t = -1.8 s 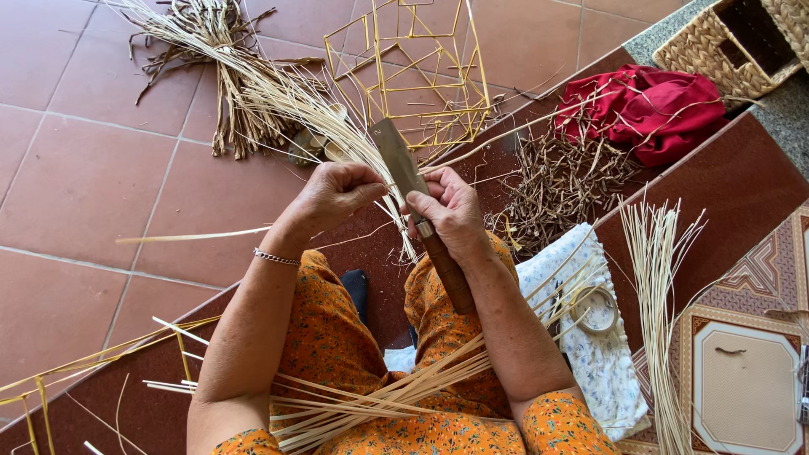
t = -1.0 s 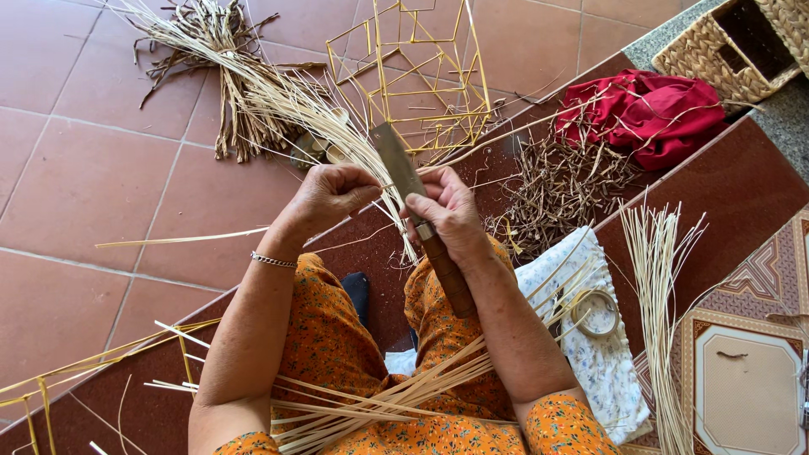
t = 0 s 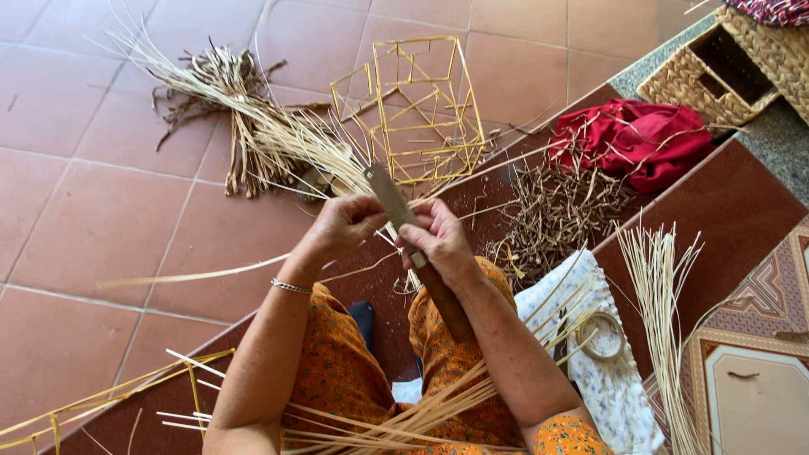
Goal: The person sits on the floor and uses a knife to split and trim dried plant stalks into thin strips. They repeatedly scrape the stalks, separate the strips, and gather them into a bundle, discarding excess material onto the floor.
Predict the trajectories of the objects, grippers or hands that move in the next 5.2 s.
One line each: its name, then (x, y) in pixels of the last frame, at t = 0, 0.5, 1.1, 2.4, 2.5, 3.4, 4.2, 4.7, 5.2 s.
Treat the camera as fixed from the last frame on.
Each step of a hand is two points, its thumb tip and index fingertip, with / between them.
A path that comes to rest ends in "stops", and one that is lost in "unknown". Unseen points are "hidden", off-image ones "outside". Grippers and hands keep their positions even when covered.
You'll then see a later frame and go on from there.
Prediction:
wooden-handled knife: (415, 253) (447, 248) (451, 242) (450, 241) (463, 231) (466, 233) (431, 249) (423, 255) (440, 241)
thin pale plant strip: (360, 227) (361, 238) (327, 243) (326, 238) (314, 237) (358, 218) (369, 218) (390, 217) (373, 223)
left hand: (387, 218)/(388, 216) (378, 235)/(382, 234) (363, 232)/(365, 234) (352, 234)/(353, 234) (344, 232)/(344, 230) (374, 211)/(377, 214) (374, 219)/(375, 222) (385, 226)/(387, 226) (356, 233)/(361, 230)
right hand: (404, 228)/(408, 213) (437, 221)/(442, 209) (444, 213)/(451, 202) (444, 211)/(451, 201) (460, 203)/(466, 190) (460, 201)/(459, 171) (419, 221)/(414, 205) (409, 230)/(407, 213) (430, 212)/(430, 205)

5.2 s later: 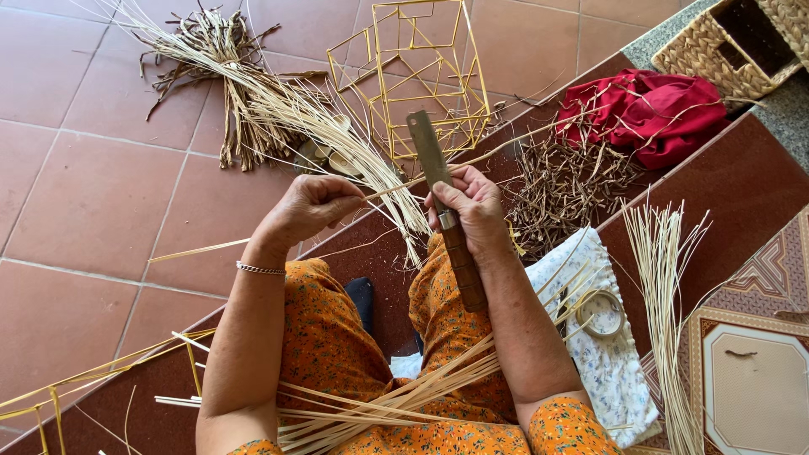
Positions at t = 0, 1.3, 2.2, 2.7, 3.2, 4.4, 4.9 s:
wooden-handled knife: (446, 215) (428, 223) (474, 202) (500, 178) (540, 194) (522, 183) (502, 182)
thin pale plant strip: (377, 195) (320, 219) (327, 203) (365, 104) (130, 265) hidden hidden
left hand: (359, 204)/(364, 201) (377, 203)/(379, 202) (343, 197)/(346, 195) (376, 107)/(385, 104) (156, 223)/(155, 216) (334, 245)/(324, 237) (407, 214)/(407, 194)
right hand: (436, 184)/(437, 177) (417, 193)/(419, 183) (473, 168)/(477, 160) (496, 145)/(502, 117) (538, 169)/(538, 168) (528, 154)/(534, 139) (511, 149)/(518, 134)

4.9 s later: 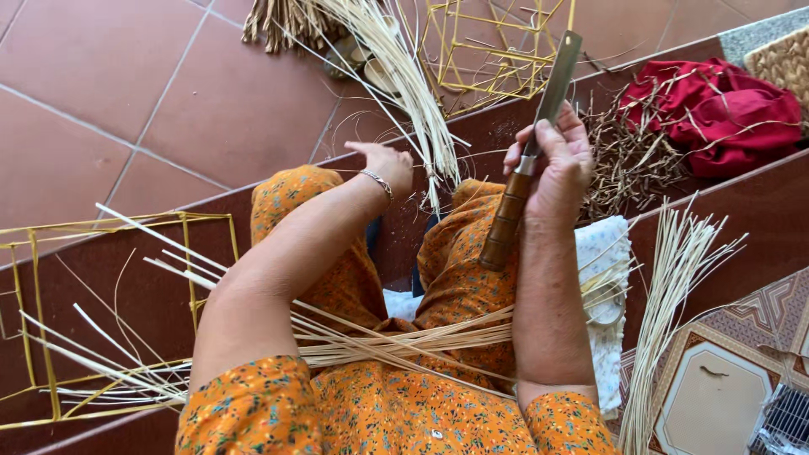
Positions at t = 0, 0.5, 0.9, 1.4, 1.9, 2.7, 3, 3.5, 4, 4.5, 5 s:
wooden-handled knife: (528, 158) (506, 186) (487, 204) (451, 221) (445, 225) (441, 231) (442, 227) (457, 223) (465, 214) (436, 216) (457, 208)
thin pale plant strip: hidden (515, 130) (572, 100) (543, 124) (546, 134) (516, 118) (513, 126) (511, 142) (474, 155) (471, 145) (440, 159)
left hand: (400, 183)/(400, 160) (411, 128)/(404, 130) (413, 153)/(422, 152) (418, 167)/(420, 158) (408, 179)/(406, 174) (407, 187)/(410, 177) (405, 191)/(407, 187) (392, 192)/(394, 186) (362, 197)/(364, 188) (396, 176)/(396, 168) (370, 187)/(369, 184)
right hand: (546, 120)/(555, 102) (511, 150)/(509, 118) (482, 167)/(475, 126) (437, 187)/(430, 154) (432, 193)/(431, 170) (428, 197)/(430, 171) (433, 193)/(436, 171) (448, 185)/(451, 166) (457, 177)/(463, 160) (429, 180)/(438, 163) (448, 172)/(455, 156)

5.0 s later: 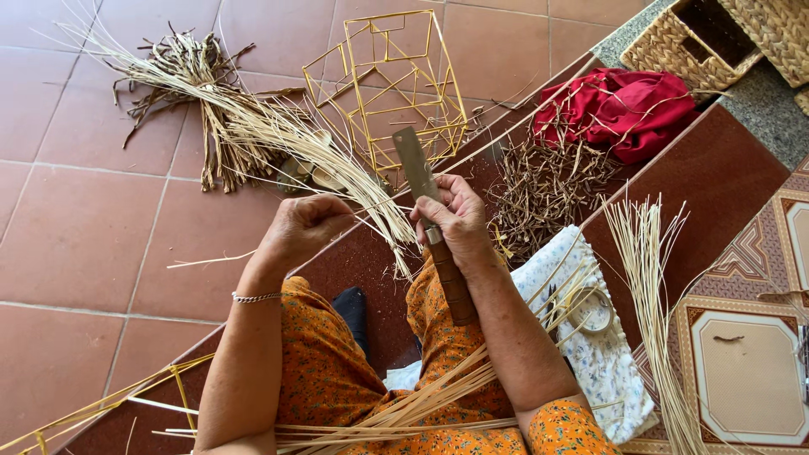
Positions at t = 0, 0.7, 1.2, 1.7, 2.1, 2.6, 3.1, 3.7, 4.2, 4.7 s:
wooden-handled knife: (432, 230) (431, 226) (437, 225) (472, 207) (451, 228) (466, 215) (486, 218) (423, 248) (436, 237) (440, 235)
thin pale plant strip: (411, 190) (400, 193) (358, 210) (289, 219) (281, 217) (278, 185) (289, 110) (485, 172) (491, 166) (446, 181)
left hand: (354, 221)/(354, 219) (334, 224)/(334, 214) (367, 214)/(368, 211) (341, 206)/(342, 201) (363, 193)/(363, 189) (403, 186)/(397, 173) (350, 143)/(352, 129) (392, 203)/(392, 196) (376, 211)/(379, 209) (336, 218)/(340, 214)
right hand: (419, 200)/(425, 186) (421, 195)/(428, 183) (425, 194)/(433, 181) (476, 172)/(482, 162) (438, 196)/(434, 165) (467, 181)/(457, 157) (486, 187)/(497, 149) (406, 220)/(406, 199) (424, 204)/(426, 192) (431, 202)/(431, 192)

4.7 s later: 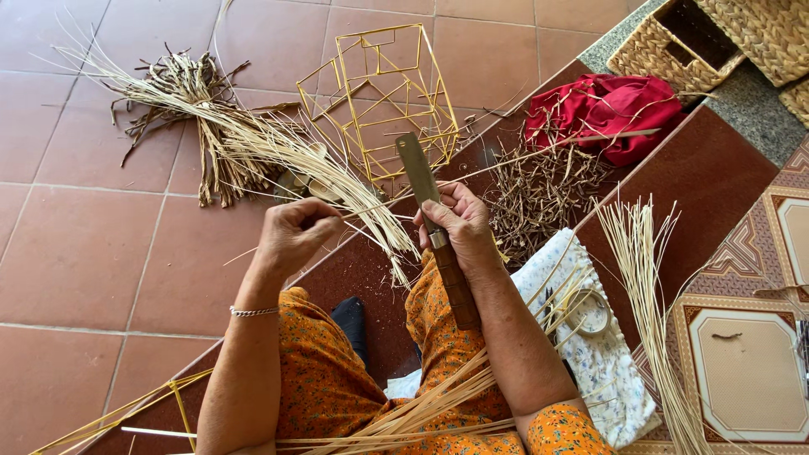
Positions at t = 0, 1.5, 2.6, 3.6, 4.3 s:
wooden-handled knife: (437, 235) (398, 256) (401, 250) (415, 238) (424, 233)
thin pale plant strip: (442, 181) (374, 214) (353, 221) (336, 233) (331, 233)
left hand: (334, 220)/(337, 216) (350, 228)/(351, 228) (362, 221)/(364, 219) (338, 238)/(340, 236) (333, 234)/(338, 225)
right hand: (428, 202)/(428, 192) (384, 227)/(384, 210) (385, 221)/(387, 204) (403, 208)/(407, 197) (412, 202)/(417, 187)

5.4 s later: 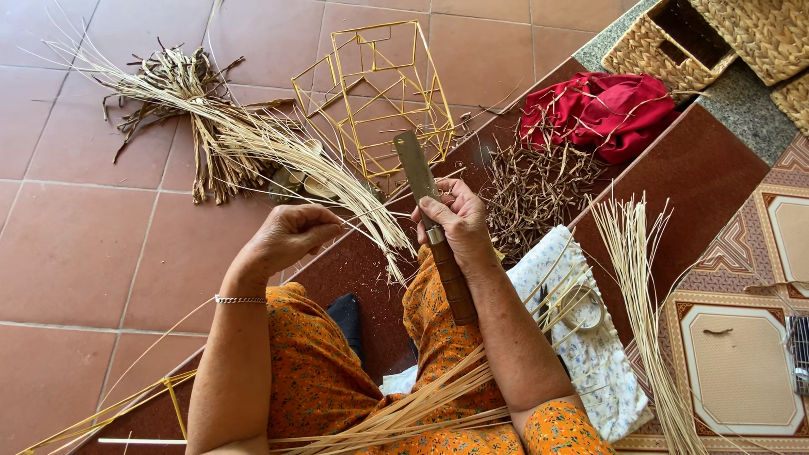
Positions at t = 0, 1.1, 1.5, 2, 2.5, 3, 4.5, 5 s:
wooden-handled knife: (434, 231) (469, 225) (443, 240) (422, 250) (425, 248) (418, 251) (445, 231) (446, 234)
thin pale plant strip: (316, 238) (392, 193) (408, 194) (420, 194) (409, 203) (417, 196) (349, 221) (352, 212)
left hand: (337, 232)/(341, 230) (344, 208)/(348, 200) (359, 213)/(361, 206) (376, 217)/(375, 210) (369, 219)/(369, 213) (379, 221)/(377, 215) (342, 228)/(343, 224) (374, 208)/(376, 203)
right hand: (425, 200)/(428, 188) (465, 191)/(463, 169) (433, 207)/(428, 179) (409, 221)/(408, 205) (412, 218)/(412, 200) (403, 221)/(403, 210) (437, 198)/(441, 187) (437, 200)/(447, 166)

